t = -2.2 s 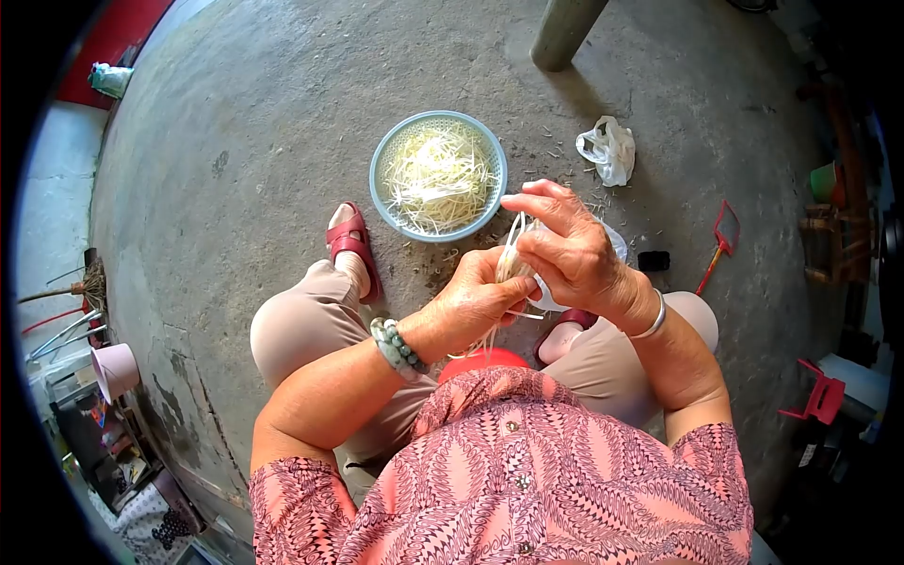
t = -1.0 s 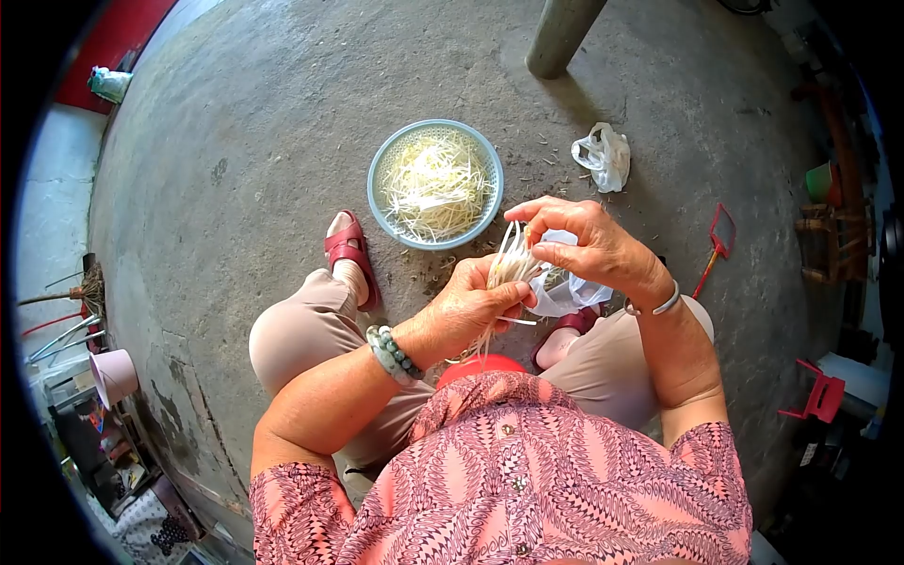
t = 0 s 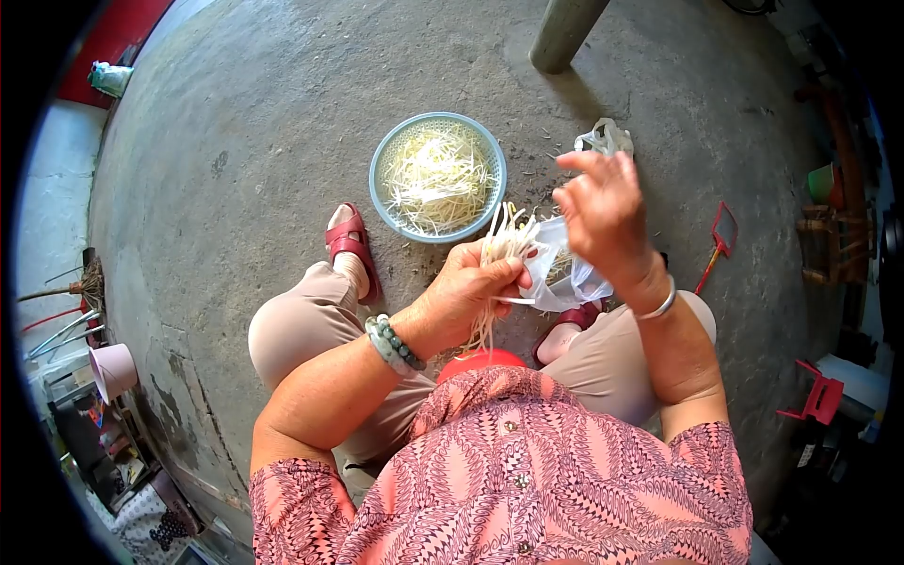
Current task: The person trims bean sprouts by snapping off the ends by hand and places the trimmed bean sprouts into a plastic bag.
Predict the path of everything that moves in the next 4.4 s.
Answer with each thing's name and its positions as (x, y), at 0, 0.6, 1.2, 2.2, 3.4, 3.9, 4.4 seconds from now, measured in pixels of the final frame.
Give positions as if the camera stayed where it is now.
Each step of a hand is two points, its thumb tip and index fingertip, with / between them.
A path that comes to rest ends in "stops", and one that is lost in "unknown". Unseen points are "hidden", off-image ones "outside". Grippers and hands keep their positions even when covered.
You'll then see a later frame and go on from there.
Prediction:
bunch of white bean sprouts: (504, 254) (479, 239) (427, 188) (326, 175) (269, 179) (350, 205) (433, 210)
left hand: (521, 258)/(534, 256) (462, 203)/(511, 201) (397, 155)/(445, 136) (292, 161)/(338, 120) (241, 173)/(272, 122) (318, 189)/(365, 144) (405, 187)/(462, 161)
right hand: (571, 197)/(573, 190) (557, 198)/(551, 181) (533, 255)/(533, 254) (486, 257)/(484, 253) (464, 190)/(462, 188) (456, 196)/(445, 173) (478, 236)/(437, 220)

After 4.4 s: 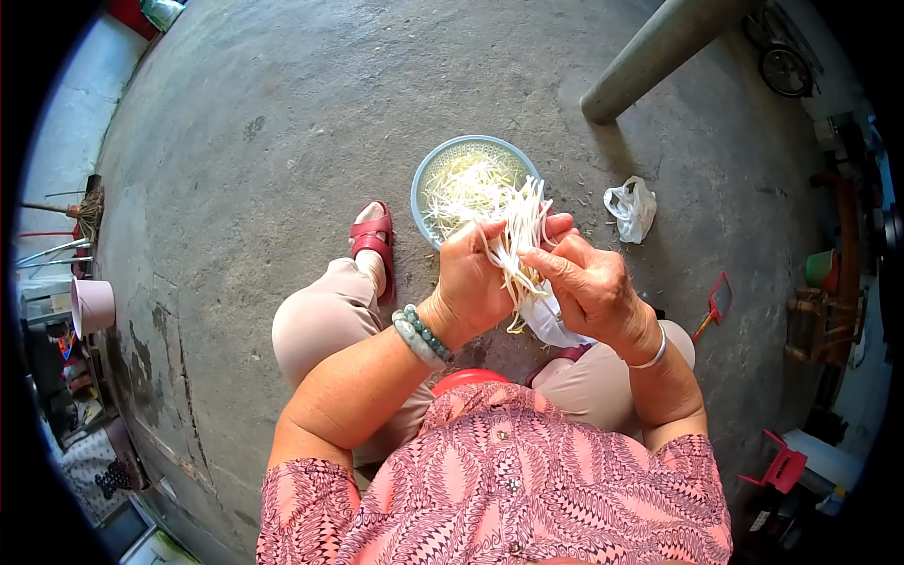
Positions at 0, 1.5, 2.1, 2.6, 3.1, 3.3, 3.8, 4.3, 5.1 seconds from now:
left hand: (501, 216)/(549, 204) (512, 230)/(555, 226) (509, 223)/(550, 215) (512, 225)/(551, 217) (513, 230)/(549, 221) (514, 230)/(551, 222) (520, 229)/(553, 225) (521, 230)/(543, 220) (541, 251)/(554, 240)
right hand: (551, 274)/(528, 254) (562, 240)/(565, 236) (548, 260)/(551, 250) (548, 252)/(553, 249) (544, 262)/(550, 259) (547, 263)/(551, 258) (540, 265)/(542, 257) (544, 262)/(545, 256) (569, 227)/(569, 228)

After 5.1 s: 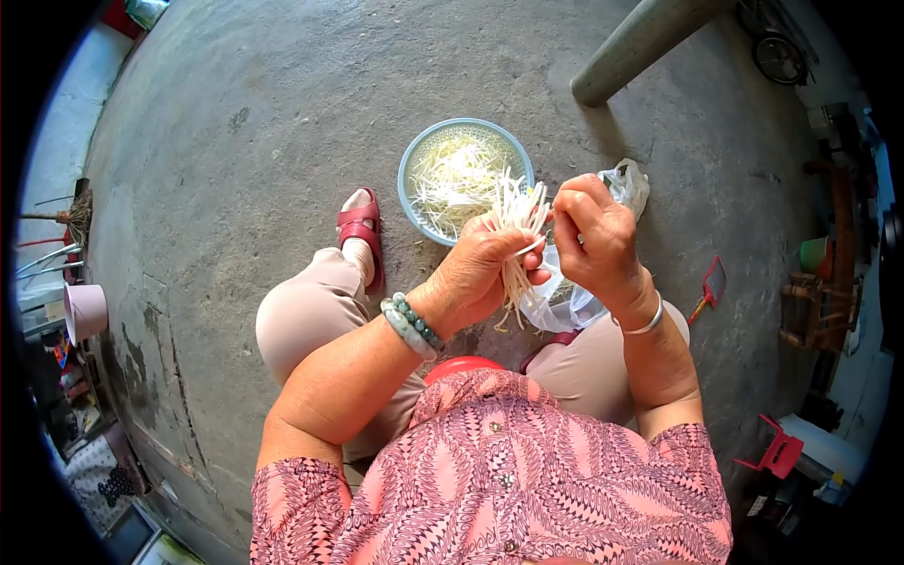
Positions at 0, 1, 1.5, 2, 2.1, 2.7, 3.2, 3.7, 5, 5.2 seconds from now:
bunch of white bean sprouts: (517, 237) (503, 190) (486, 184) (476, 186) (475, 185) (468, 189) stops
left hand: (532, 232)/(547, 222) (498, 168)/(514, 168) (479, 168)/(487, 172) (467, 182)/(470, 173) (468, 181)/(472, 173) (476, 180)/(471, 175) (477, 180)/(473, 175) (478, 181)/(473, 174) (461, 182)/(471, 173) (454, 178)/(470, 169)
right hand: (562, 208)/(562, 209) (511, 214)/(511, 178) (492, 191)/(488, 192) (492, 190)/(483, 192) (489, 189)/(480, 191) (482, 193)/(482, 202) (482, 191)/(483, 201) (478, 178)/(481, 175) (502, 172)/(501, 169) (497, 172)/(495, 170)

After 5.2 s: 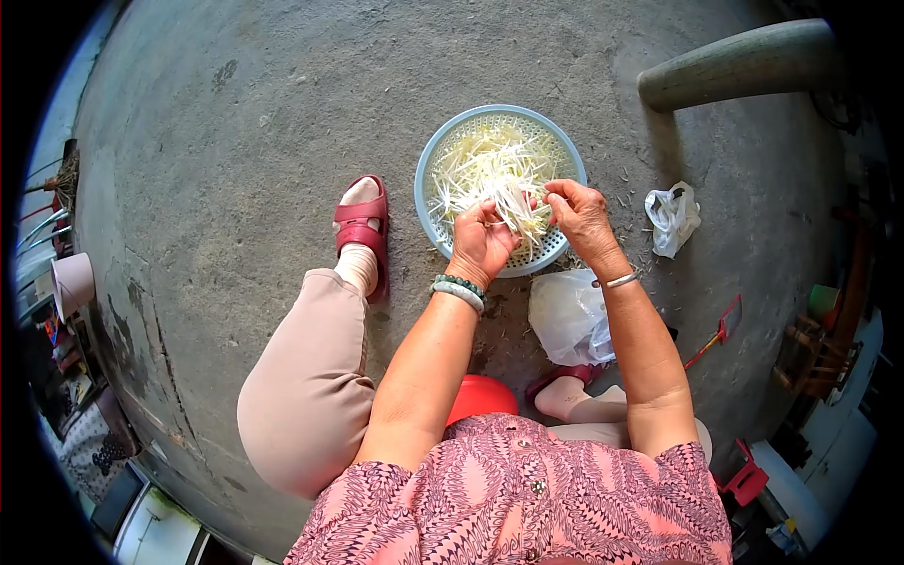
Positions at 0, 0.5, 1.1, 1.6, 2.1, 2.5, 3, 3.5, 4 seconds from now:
left hand: (493, 199)/(515, 185) (486, 197)/(511, 181) (499, 197)/(515, 184) (493, 195)/(511, 183) (487, 194)/(512, 182) (474, 189)/(512, 178) (497, 190)/(509, 211) (519, 376)/(520, 356) (472, 413)/(459, 406)
right hand: (550, 198)/(548, 191) (532, 224)/(533, 214) (522, 217)/(526, 216) (567, 193)/(564, 191) (556, 207)/(554, 202) (584, 204)/(580, 197) (689, 354)/(690, 345) (612, 446)/(614, 441) (555, 410)/(556, 402)

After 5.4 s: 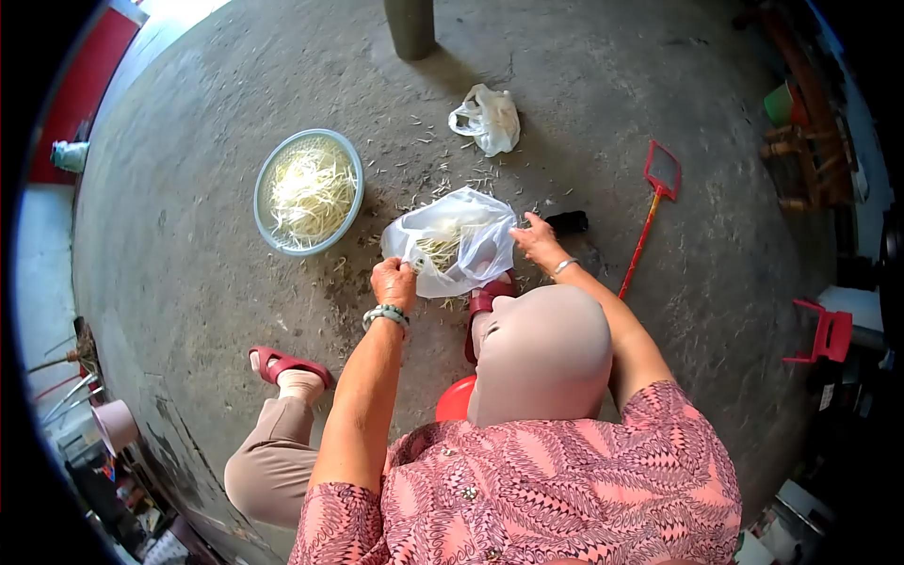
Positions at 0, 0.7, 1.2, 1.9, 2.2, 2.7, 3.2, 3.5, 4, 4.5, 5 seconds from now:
large translucent plastic bag of sprouts: (451, 243) (379, 321) (319, 308) (348, 337) (349, 391) (324, 420) (307, 411) (263, 423) (256, 414) (259, 402) (265, 398)
left hand: (406, 262)/(406, 266) (363, 378)/(351, 369) (269, 361)/(274, 343) (276, 404)/(283, 382) (297, 408)/(298, 388) (384, 354)/(388, 344) (357, 389)/(332, 386) (358, 366)/(357, 360) (369, 382)/(364, 376) (384, 373)/(377, 358) (386, 377)/(378, 359)
right hand: (511, 230)/(521, 220) (465, 245)/(459, 241) (422, 192)/(419, 190) (411, 328)/(410, 322) (393, 330)/(399, 325) (360, 361)/(363, 348) (329, 378)/(323, 356) (326, 368)/(327, 344) (319, 375)/(322, 353) stops

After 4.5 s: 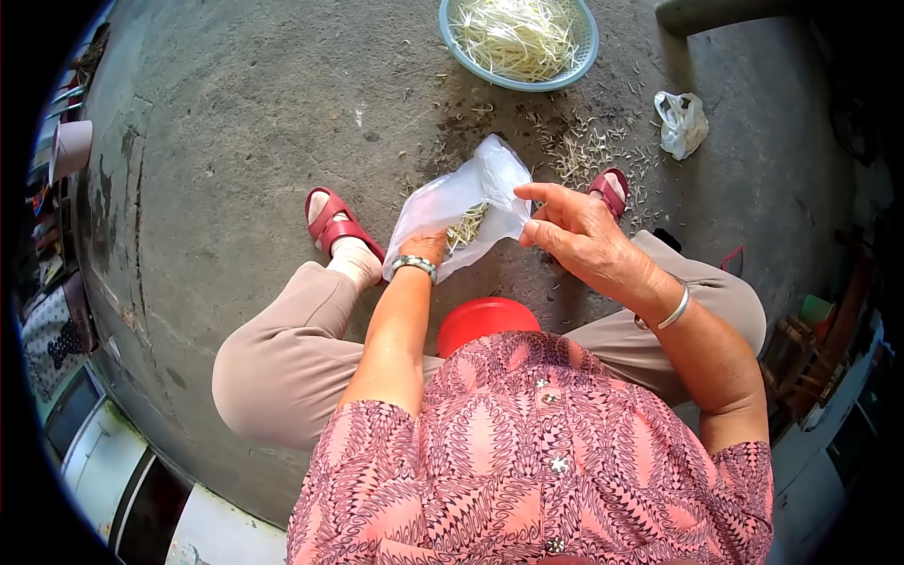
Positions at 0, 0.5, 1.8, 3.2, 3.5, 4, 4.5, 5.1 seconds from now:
large translucent plastic bag of sprouts: (460, 212) (460, 210) (481, 215) (551, 261) (581, 279) (585, 314) stops
bunch of bean sprouts with yellow tips: hidden hidden (463, 222) (503, 312) (532, 324) (505, 310) (428, 281) (435, 276)
left hand: (438, 242)/(439, 222) (439, 249)/(439, 224) (458, 218)/(450, 221) (528, 311)/(536, 314) (561, 322)/(577, 323) (525, 302)/(557, 289) (446, 283)/(478, 270) (470, 286)/(490, 284)
right hand: (526, 227)/(518, 196) (524, 223)/(517, 191) (529, 207)/(522, 176) (617, 239)/(611, 223) (624, 270)/(612, 242) (593, 250)/(569, 246) (546, 241)/(521, 196) (519, 256)/(537, 258)

